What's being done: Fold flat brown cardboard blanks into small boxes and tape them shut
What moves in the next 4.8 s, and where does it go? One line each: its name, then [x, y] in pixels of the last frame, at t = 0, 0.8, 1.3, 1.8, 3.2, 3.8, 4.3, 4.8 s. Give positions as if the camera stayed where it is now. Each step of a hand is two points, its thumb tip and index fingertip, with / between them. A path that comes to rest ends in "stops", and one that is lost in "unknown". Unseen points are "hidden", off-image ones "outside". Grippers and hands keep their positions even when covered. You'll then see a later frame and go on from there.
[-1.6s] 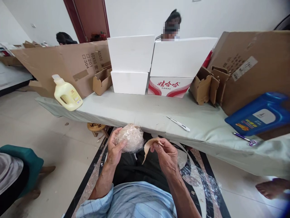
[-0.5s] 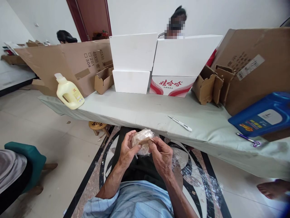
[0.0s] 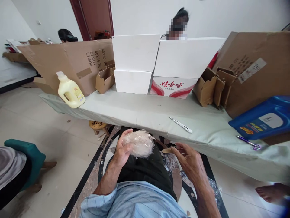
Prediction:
plastic-wrapped beige bundle: [140, 144] [143, 149] [139, 146] [137, 140] [136, 142] [142, 146] stops
left hand: [133, 144]/[132, 131] [139, 149]/[135, 134] [139, 144]/[132, 134] [138, 140]/[131, 132] [138, 142]/[131, 133] [130, 144]/[133, 129] [137, 141]/[141, 137] [137, 141]/[141, 136]
right hand: [171, 146]/[172, 145] [158, 142]/[154, 144] [153, 145]/[148, 144] [146, 144]/[142, 139] [141, 136]/[139, 137] [152, 135]/[143, 137] [150, 137]/[144, 138] [144, 140]/[145, 141]

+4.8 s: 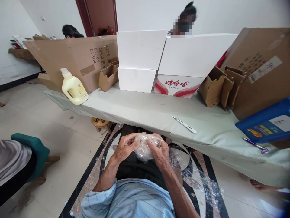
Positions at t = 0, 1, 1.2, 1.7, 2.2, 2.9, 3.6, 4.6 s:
plastic-wrapped beige bundle: [145, 147] [142, 147] [142, 147] [141, 145] [138, 140] [138, 139] [141, 143] [143, 145]
left hand: [141, 140]/[144, 134] [142, 137]/[141, 141] [141, 136]/[142, 139] [139, 135]/[140, 134] [134, 135]/[136, 131] [133, 139]/[132, 131] [141, 148]/[135, 134] [141, 152]/[137, 136]
right hand: [147, 139]/[148, 140] [141, 139]/[144, 140] [141, 138]/[144, 140] [142, 139]/[143, 135] [144, 140]/[142, 133] [148, 143]/[145, 137] [156, 139]/[151, 143] [156, 140]/[153, 145]

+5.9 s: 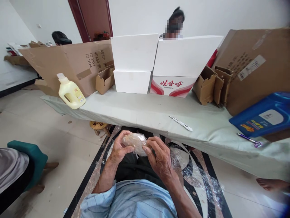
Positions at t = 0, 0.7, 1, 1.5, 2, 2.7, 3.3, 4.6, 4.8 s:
plastic-wrapped beige bundle: [136, 144] [139, 151] [139, 147] [138, 150] [136, 151] [141, 147] [142, 144] [144, 143] [144, 145]
left hand: [135, 149]/[131, 136] [139, 150]/[142, 140] [139, 146]/[139, 136] [136, 143]/[137, 142] [134, 142]/[133, 144] [136, 146]/[137, 138] [130, 140]/[131, 144] [134, 138]/[136, 141] [134, 137]/[136, 142]
right hand: [145, 145]/[145, 147] [144, 146]/[145, 152] [140, 151]/[142, 139] [139, 154]/[139, 144] [139, 156]/[137, 146] [142, 151]/[143, 140] [144, 148]/[146, 138] stops

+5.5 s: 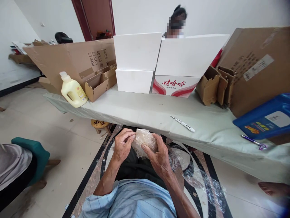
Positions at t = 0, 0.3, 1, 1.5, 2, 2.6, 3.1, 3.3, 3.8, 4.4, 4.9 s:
plastic-wrapped beige bundle: [144, 143] [141, 145] [139, 146] [141, 147] [143, 145] [143, 143] [144, 142] [144, 142] [150, 134] stops
left hand: [135, 134]/[137, 136] [135, 136]/[132, 141] [133, 135]/[130, 136] [134, 134]/[134, 136] [132, 133]/[135, 129] [134, 138]/[136, 133] [140, 139]/[140, 131] [138, 135]/[141, 131] [145, 147]/[141, 139] [146, 142]/[142, 147] [140, 138]/[138, 145]
right hand: [143, 144]/[147, 136] [142, 145]/[145, 138] [140, 147]/[142, 139] [143, 146]/[145, 138] [147, 141]/[147, 137] [150, 138]/[146, 136] [151, 138]/[147, 135] [149, 140]/[146, 138] [157, 134]/[150, 131] [155, 136]/[151, 131] [156, 137]/[151, 132]

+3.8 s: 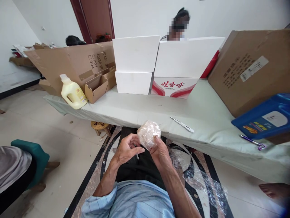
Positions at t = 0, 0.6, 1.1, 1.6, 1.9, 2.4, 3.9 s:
plastic-wrapped beige bundle: [149, 134] [151, 134] [150, 134] [149, 140] [148, 141] [147, 141] [148, 139]
left hand: [145, 148]/[140, 140] [145, 143]/[141, 148] [139, 139]/[137, 146] [137, 141]/[136, 146] [138, 141]/[135, 146] [138, 140]/[133, 148] [136, 136]/[134, 143]
right hand: [156, 135]/[149, 132] [154, 137]/[150, 132] [155, 138]/[150, 132] [156, 138]/[151, 135] [154, 140]/[151, 134] [152, 140]/[150, 131] [151, 140]/[149, 134]

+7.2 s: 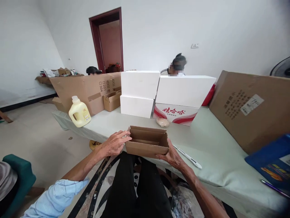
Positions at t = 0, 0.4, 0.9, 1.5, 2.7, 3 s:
small brown cardboard box: [147, 142] [151, 143] [147, 151] [145, 154] [140, 139] [139, 141]
left hand: [121, 143]/[131, 141] [121, 148]/[131, 138] [124, 152]/[137, 151] [125, 153]/[137, 147] [128, 150]/[130, 128] [126, 148]/[129, 129]

